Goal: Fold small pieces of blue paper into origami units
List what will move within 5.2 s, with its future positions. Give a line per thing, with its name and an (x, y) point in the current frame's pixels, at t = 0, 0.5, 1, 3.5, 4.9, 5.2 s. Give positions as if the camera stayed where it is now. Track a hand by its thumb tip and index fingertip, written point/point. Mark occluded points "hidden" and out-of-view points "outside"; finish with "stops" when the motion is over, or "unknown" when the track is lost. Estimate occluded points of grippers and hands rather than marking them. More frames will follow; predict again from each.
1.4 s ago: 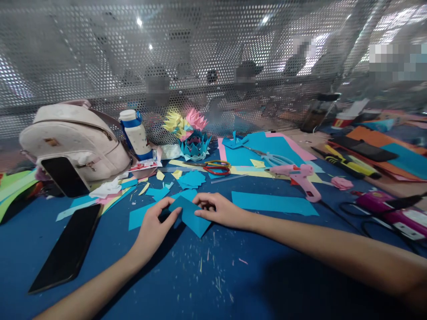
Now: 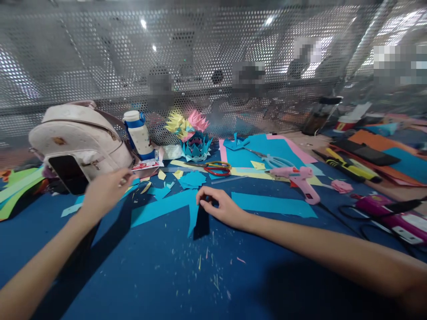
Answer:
crumpled white tissue: (113, 187) (114, 187) (112, 183) outside (117, 184) (118, 185)
left hand: (136, 180)/(134, 184) (114, 184)/(111, 182) (114, 180)/(113, 176) (204, 301)/(206, 298) (116, 184)/(115, 182) (115, 185)/(117, 183)

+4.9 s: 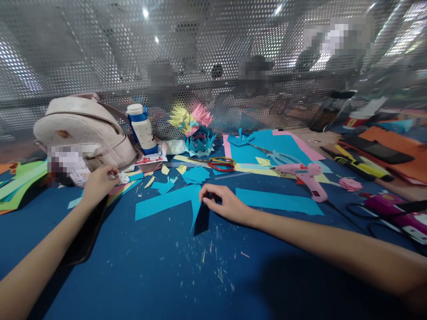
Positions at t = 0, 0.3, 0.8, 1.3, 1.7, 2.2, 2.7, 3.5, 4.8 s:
folded blue paper: (197, 212) (198, 212) (198, 213) (198, 213) (198, 213) (198, 211) (192, 200) (197, 208) (195, 199)
right hand: (204, 199)/(201, 203) (204, 199)/(201, 202) (205, 199)/(200, 203) (205, 200)/(202, 203) (205, 199)/(201, 202) (209, 198)/(204, 201) (200, 208)/(204, 209) (200, 207)/(200, 199) (199, 203)/(203, 201)

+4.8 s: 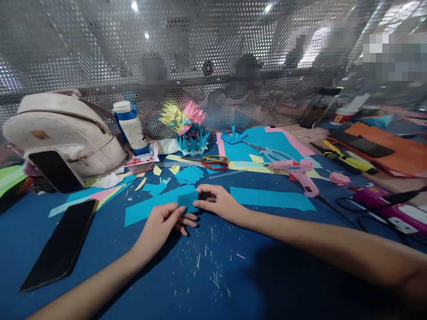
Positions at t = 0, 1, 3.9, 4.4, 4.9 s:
folded blue paper: (188, 201) (190, 203) (189, 216) (185, 211) (187, 216)
right hand: (192, 205)/(196, 202) (195, 196)/(198, 202) (193, 202)/(197, 207) (192, 202)/(198, 207) (190, 207)/(195, 208)

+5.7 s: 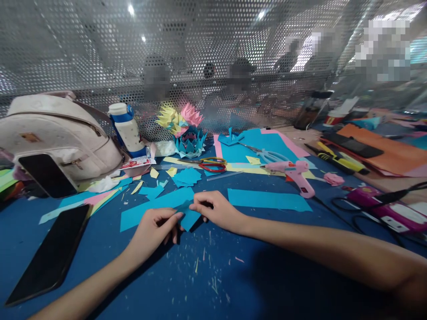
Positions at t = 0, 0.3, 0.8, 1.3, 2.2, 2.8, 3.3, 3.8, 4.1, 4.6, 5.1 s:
folded blue paper: (189, 215) (184, 213) (184, 211) (186, 217) (191, 223) (189, 223) (184, 215) (185, 216) (185, 219) (188, 225) (186, 223)
left hand: (185, 212)/(183, 233) (182, 209)/(181, 229) (181, 208)/(181, 228) (184, 212)/(183, 233) (187, 216)/(181, 242) (189, 219)/(183, 214) (181, 208)/(174, 209) (183, 211)/(174, 209) (183, 211)/(174, 209) (179, 209)/(176, 209) (183, 216)/(184, 216)
right hand: (188, 206)/(205, 214) (188, 207)/(195, 211) (188, 208)/(205, 213) (187, 210)/(192, 210) (190, 209)/(197, 215) (191, 207)/(199, 213) (185, 214)/(197, 215) (192, 199)/(196, 215) (190, 206)/(186, 206) (186, 213)/(188, 215) (187, 217)/(186, 217)

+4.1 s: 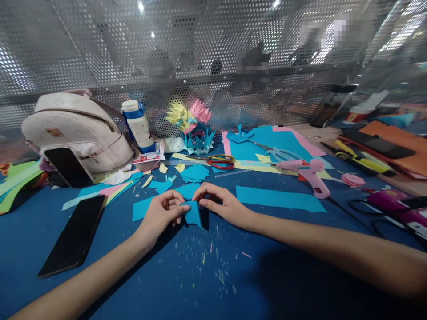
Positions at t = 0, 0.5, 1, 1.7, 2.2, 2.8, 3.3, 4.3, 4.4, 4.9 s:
left hand: (192, 205)/(183, 203) (189, 203)/(185, 203) (191, 210)/(193, 210) (193, 209)/(192, 212) unknown
right hand: (199, 200)/(195, 201) (195, 207)/(196, 209) (195, 211)/(195, 211) (195, 212)/(195, 213) (195, 213)/(195, 213) (196, 210)/(196, 212) (197, 211)/(198, 212) (195, 206)/(200, 208) stops

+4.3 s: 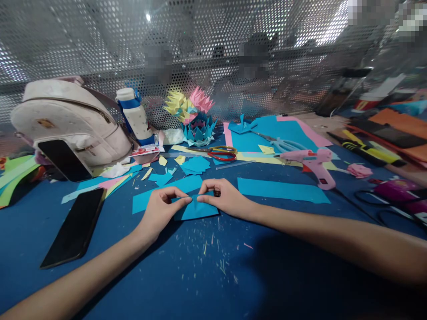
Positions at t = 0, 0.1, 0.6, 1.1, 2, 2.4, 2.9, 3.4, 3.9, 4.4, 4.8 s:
folded blue paper: (196, 208) (196, 208) (196, 206) (193, 198) (191, 191) (191, 185) (193, 195) (199, 158) hidden hidden hidden
blue paper strip: (157, 190) (157, 190) (157, 190) (157, 190) (157, 190) (157, 190) (157, 190) (157, 190) (157, 190) (150, 211) (162, 231)
left hand: (191, 198)/(188, 201) (191, 198)/(189, 201) (191, 197)/(188, 198) (193, 198)/(182, 203) (193, 196)/(189, 198) (190, 195)/(186, 198) (192, 201)/(194, 197) (193, 206)/(194, 212) (200, 236)/(202, 233) (198, 231)/(204, 230) (187, 202)/(188, 185)
right hand: (196, 198)/(201, 200) (196, 198)/(201, 200) (196, 195)/(201, 199) (197, 191)/(206, 190) (199, 190)/(206, 192) (202, 183)/(208, 186) (199, 191)/(202, 199) (204, 160)/(201, 155) (179, 192)/(175, 177) (187, 198)/(183, 189) (208, 202)/(195, 194)

